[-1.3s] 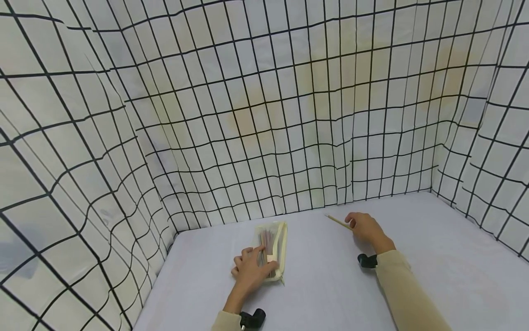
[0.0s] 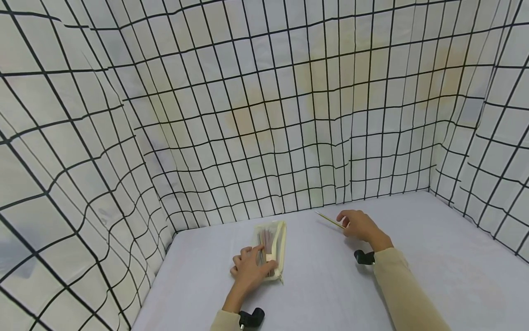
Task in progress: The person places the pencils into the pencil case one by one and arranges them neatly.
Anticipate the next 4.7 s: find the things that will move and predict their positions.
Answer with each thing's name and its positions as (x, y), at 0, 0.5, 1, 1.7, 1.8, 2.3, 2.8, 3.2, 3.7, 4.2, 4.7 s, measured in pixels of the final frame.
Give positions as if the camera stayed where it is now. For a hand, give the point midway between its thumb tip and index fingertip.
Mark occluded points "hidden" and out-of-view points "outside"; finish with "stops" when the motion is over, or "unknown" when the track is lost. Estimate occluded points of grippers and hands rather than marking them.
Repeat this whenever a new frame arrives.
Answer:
yellow pencil: (341, 226) (334, 224) (332, 222) (329, 222) (329, 222) (325, 224) (320, 227) (315, 229) (311, 235) (305, 239) (299, 245)
right hand: (331, 227) (326, 226) (322, 224) (316, 222) (315, 221) (312, 219) (307, 222) (304, 221) (299, 225) (294, 231) (288, 238)

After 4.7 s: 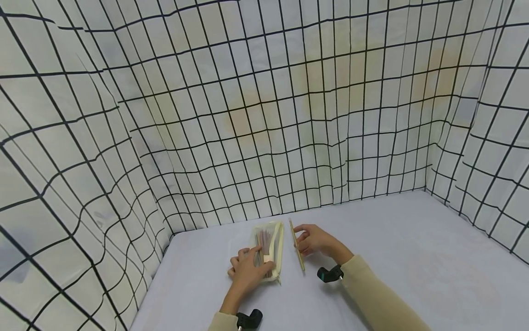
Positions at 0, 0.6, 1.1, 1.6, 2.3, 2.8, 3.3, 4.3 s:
yellow pencil: (297, 246) (289, 252) (284, 252) (282, 249) hidden hidden hidden hidden
right hand: (285, 239) (276, 245) (273, 243) (271, 241) (265, 250) (267, 250) (276, 240) (306, 217)

